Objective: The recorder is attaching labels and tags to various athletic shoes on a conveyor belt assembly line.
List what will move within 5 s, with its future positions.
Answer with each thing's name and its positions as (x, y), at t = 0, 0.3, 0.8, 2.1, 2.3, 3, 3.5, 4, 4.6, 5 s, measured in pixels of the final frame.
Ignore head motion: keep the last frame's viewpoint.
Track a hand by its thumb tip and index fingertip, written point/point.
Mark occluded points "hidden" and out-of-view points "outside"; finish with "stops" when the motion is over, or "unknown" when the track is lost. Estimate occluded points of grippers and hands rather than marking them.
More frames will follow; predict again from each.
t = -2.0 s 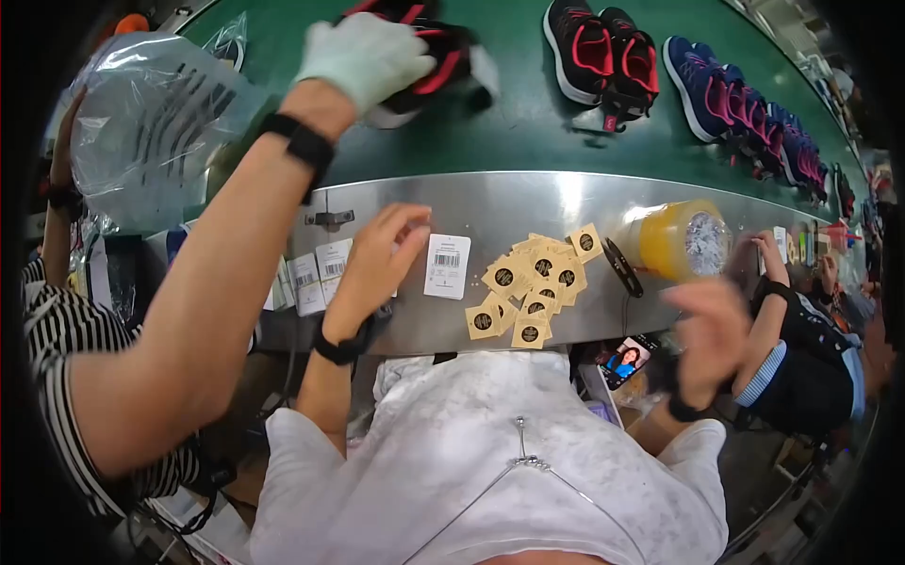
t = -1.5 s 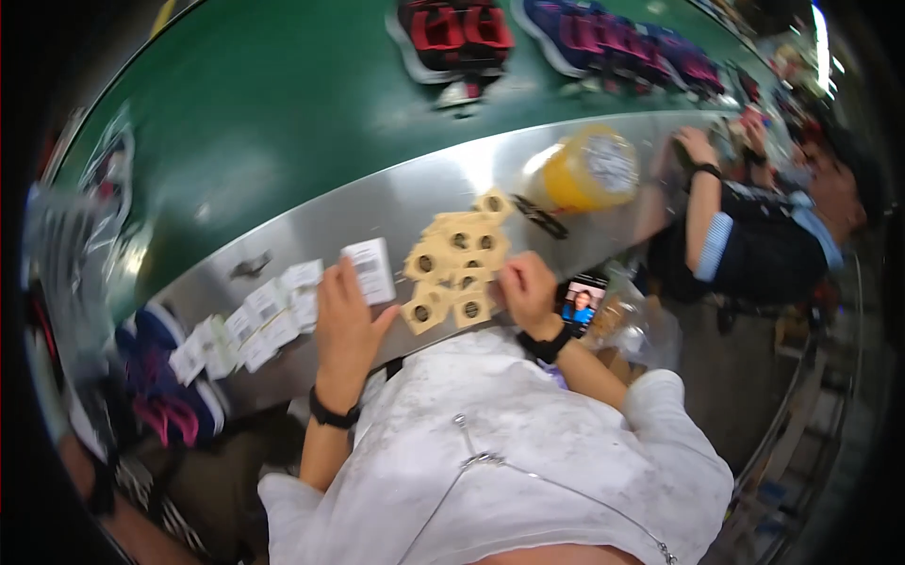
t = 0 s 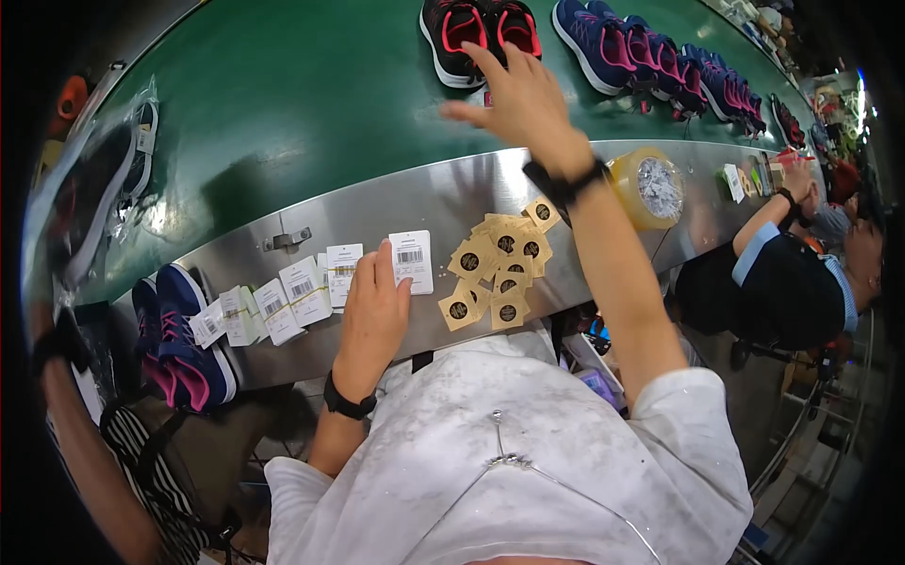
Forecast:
pair of black and red sneakers: (478, 34) (462, 33) (450, 35) (450, 35) (419, 42) (454, 49) (439, 57) (413, 93) (429, 119) (395, 68)
white barcode tag: hidden hidden (653, 52) (531, 133) (716, 54) (779, 175) hidden hidden hidden hidden
left hand: (406, 284)/(390, 245) (391, 291)/(385, 261) (396, 260)/(398, 235) (487, 127)/(511, 123) (428, 44)/(417, 29) (499, 97)/(479, 80) (502, 102)/(475, 87) (493, 97)/(453, 88) (479, 96)/(440, 92) (447, 104)/(414, 87)
right hand: (454, 101)/(481, 50) (440, 91)/(465, 70) (723, 37)/(723, 30) (581, 133)/(562, 141) (737, 78)/(730, 71) (773, 178)/(769, 180) (803, 171)/(807, 184) (563, 293)/(564, 283) (528, 291)/(550, 277) (482, 307)/(479, 297)

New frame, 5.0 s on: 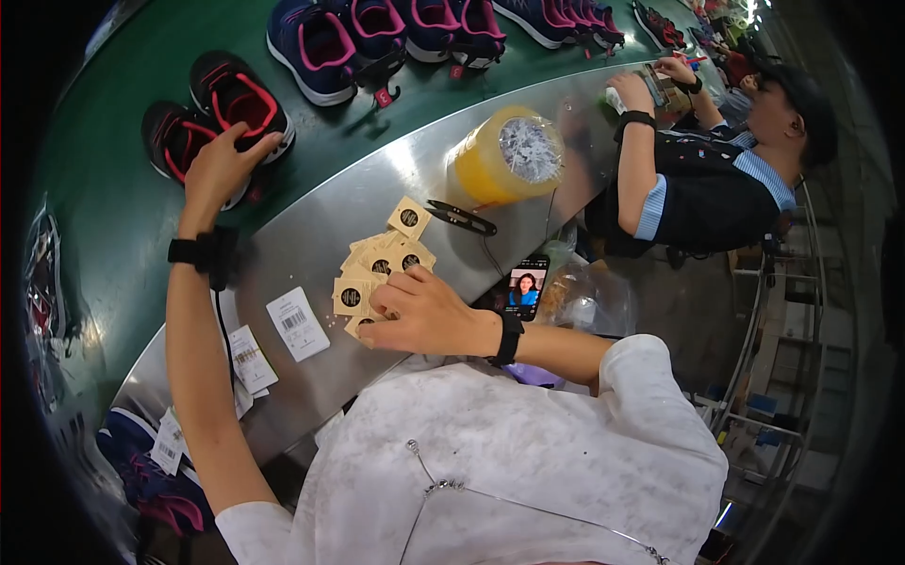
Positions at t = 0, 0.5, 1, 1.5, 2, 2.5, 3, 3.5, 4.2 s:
pair of black and red sneakers: (218, 123) (207, 128) (199, 136) (191, 140) (184, 145) outside outside outside outside
thin tag fastener string: hidden hidden hidden (568, 161) (546, 174) (576, 183) (564, 211) (570, 202) (569, 200)
left hand: (280, 139)/(248, 131) (263, 150)/(230, 138) (249, 162)/(220, 152) (239, 173)/(214, 162) (222, 178)/(200, 171) (316, 146)/(279, 56) (364, 77)/(335, 21) (345, 54)/outside outside
right hand: (386, 339)/(378, 331) (420, 293)/(421, 286) (431, 279)/(434, 271) (579, 171)/(585, 165) (553, 192)/(557, 187) (573, 209)/(578, 202) (580, 232)/(586, 228) (570, 239)/(575, 237) (541, 248)/(548, 243)

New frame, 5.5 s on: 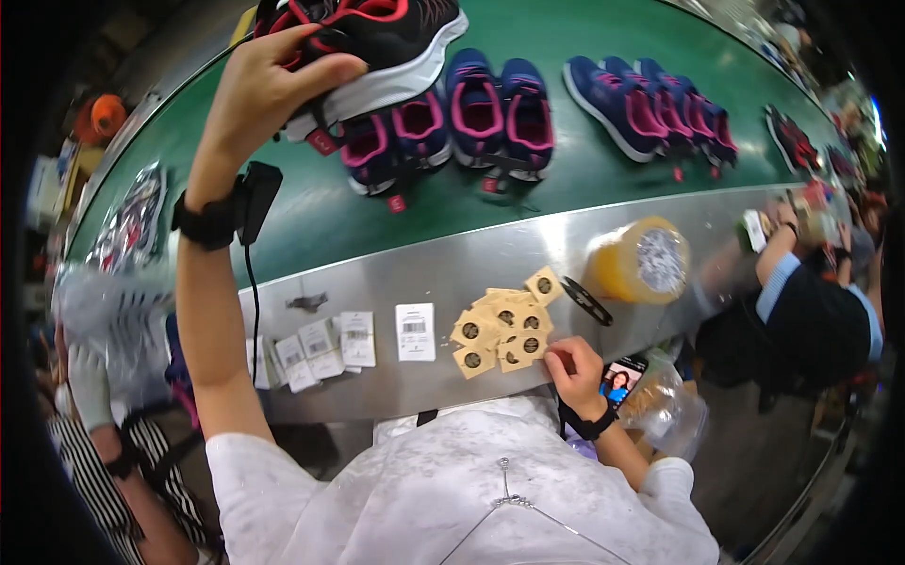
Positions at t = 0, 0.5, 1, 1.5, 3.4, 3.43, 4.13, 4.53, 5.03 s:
pair of black and red sneakers: (361, 49) (255, 165) (259, 232) (259, 232) (765, 132) (761, 141) (716, 144) stops
barcode tag with tan label: hidden hidden hidden (405, 318) (368, 293) (369, 292) (648, 262) (646, 239) (358, 214)
left hand: (359, 67)/(341, 50) (283, 197)/(262, 177) (399, 291)/(373, 289) (411, 305)/(408, 306) (338, 291)/(341, 280) (342, 288)/(345, 277) (643, 281)/(648, 274) (645, 240)/(649, 225) (357, 193)/(351, 182)
right hand: (554, 353)/(559, 350) (551, 359)/(554, 348) (497, 253)/(496, 240) (489, 323)/(500, 310) (777, 117)/(777, 109) (769, 112)/(768, 100) (693, 250)/(683, 230) (837, 259)/(829, 222) (382, 184)/(373, 168)

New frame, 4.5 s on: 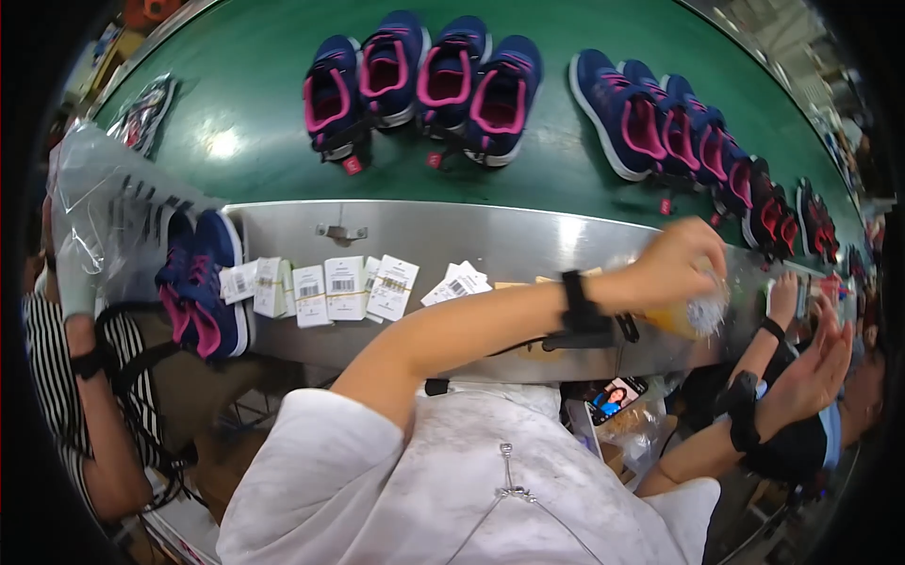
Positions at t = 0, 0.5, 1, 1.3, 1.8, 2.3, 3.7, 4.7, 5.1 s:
pair of navy and pink sneakers: (481, 88) (481, 88) (481, 88) (481, 88) (481, 88) (481, 88) (481, 88) (481, 88) (342, 96)
pair of navy and pink sneakers: (718, 158) (718, 158) (718, 158) (718, 158) (718, 158) (718, 158) (718, 158) (718, 158) (639, 122)
barcode tag with tan label: (707, 275) (447, 155) (371, 145) (359, 102) (348, 57) (342, 31) (283, 47) (272, 51) (272, 51)
left hand: (707, 276)/(712, 265) (479, 137)/(470, 124) (417, 119)/(411, 120) (384, 76)/(380, 67) (352, 1)/outside (338, 49)/(347, 49) (301, 28)/(304, 20) (294, 62)/(289, 36) (327, 134)/(319, 95)
right hand: (842, 343)/(843, 313) (521, 139)/(518, 120) (434, 121)/(438, 116) (408, 71)/(399, 62) outside (377, 19)/(362, 20) (308, 17)/(309, 16) (306, 26)/(315, 9) (646, 167)/(641, 133)

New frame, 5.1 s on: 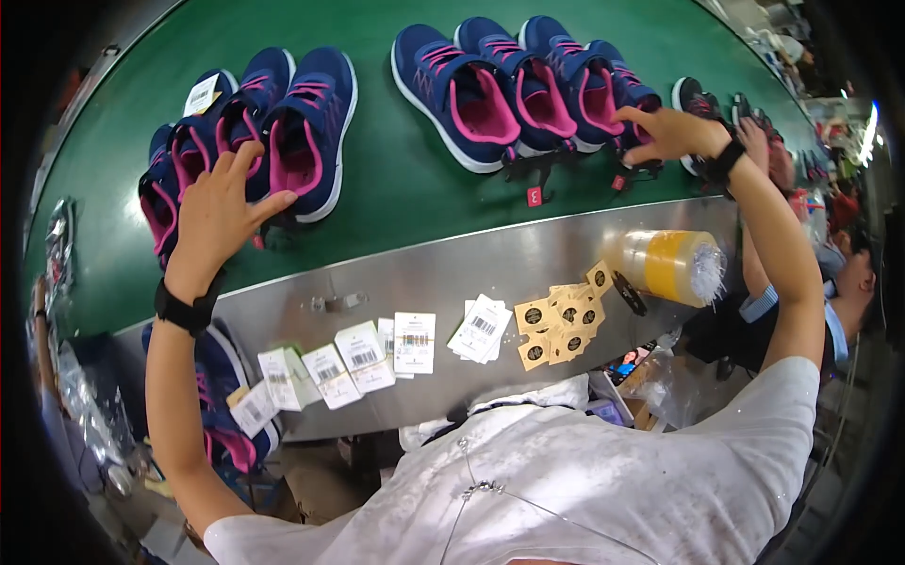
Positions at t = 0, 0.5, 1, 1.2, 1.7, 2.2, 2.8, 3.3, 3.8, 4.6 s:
pair of navy and pink sneakers: (290, 130) (254, 138) (388, 137) (321, 123) stops
pair of navy and pink sneakers: (605, 96) (607, 117) (645, 140) (576, 109) stops
barcode tag with tan label: hidden hidden hidden hidden (466, 318) (615, 286) (643, 242) (566, 264) (547, 245) hidden
left hand: (296, 190)/(272, 144) (284, 226)/(265, 180) (431, 167)/(424, 124) (444, 215)/(413, 184) (472, 315)/(458, 318) (610, 294)/(616, 277) (648, 246)/(647, 229) (572, 258)/(564, 229) (523, 253)/(539, 240) (306, 96)/(311, 93)
right hand: (635, 155)/(623, 118) (593, 143)/(594, 113) (665, 153)/(669, 121) (666, 241)/(661, 220) (544, 308)/(547, 300) (698, 282)/(706, 273) (735, 267)/(739, 234) (597, 251)/(606, 216) (575, 241)/(567, 213) (375, 11)/(348, 9)

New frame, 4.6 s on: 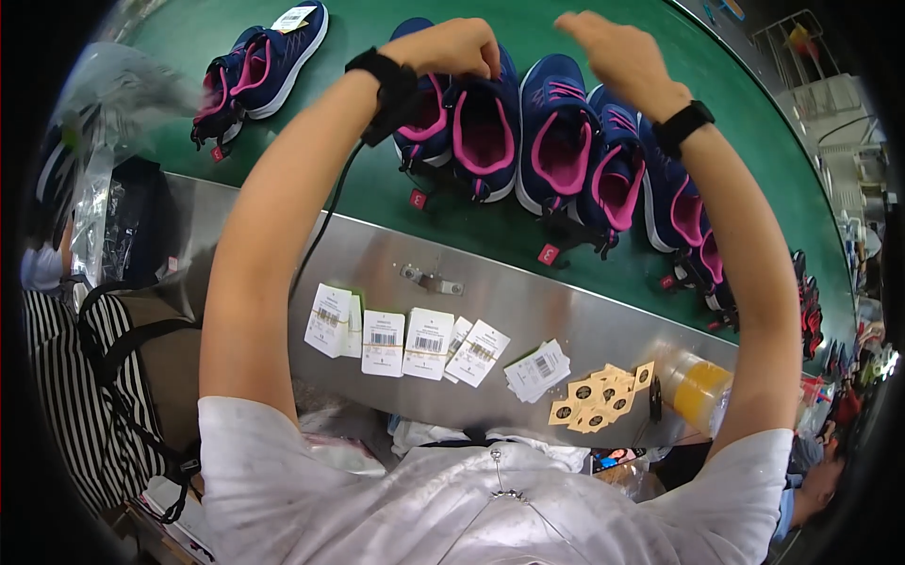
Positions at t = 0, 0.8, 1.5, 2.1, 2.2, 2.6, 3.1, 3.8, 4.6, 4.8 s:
barcode tag with tan label: hidden hidden (444, 58) (430, 61) (426, 59) (418, 66) hidden hidden (368, 55) (368, 55)
barcode tag with tan label: hidden hidden hidden hidden hidden hidden hidden (549, 347) (682, 401) (725, 403)
left hand: (492, 75)/(495, 74) (470, 64)/(464, 60) (440, 32)/(451, 31) (431, 38)/(424, 23) (426, 36)/(420, 22) (413, 43)/(407, 26) (495, 199)/(478, 169) (549, 343)/(541, 335) (681, 398)/(687, 389) (710, 413)/(717, 407)
right hand: (594, 43)/(573, 26) (494, 61)/(489, 51) (480, 23)/(466, 24) (446, 27)/(442, 21) (439, 23)/(438, 16) (422, 30)/(423, 23) (557, 55)/(553, 56) (578, 400)/(581, 393) (732, 413)/(746, 405) (738, 411)/(742, 406)

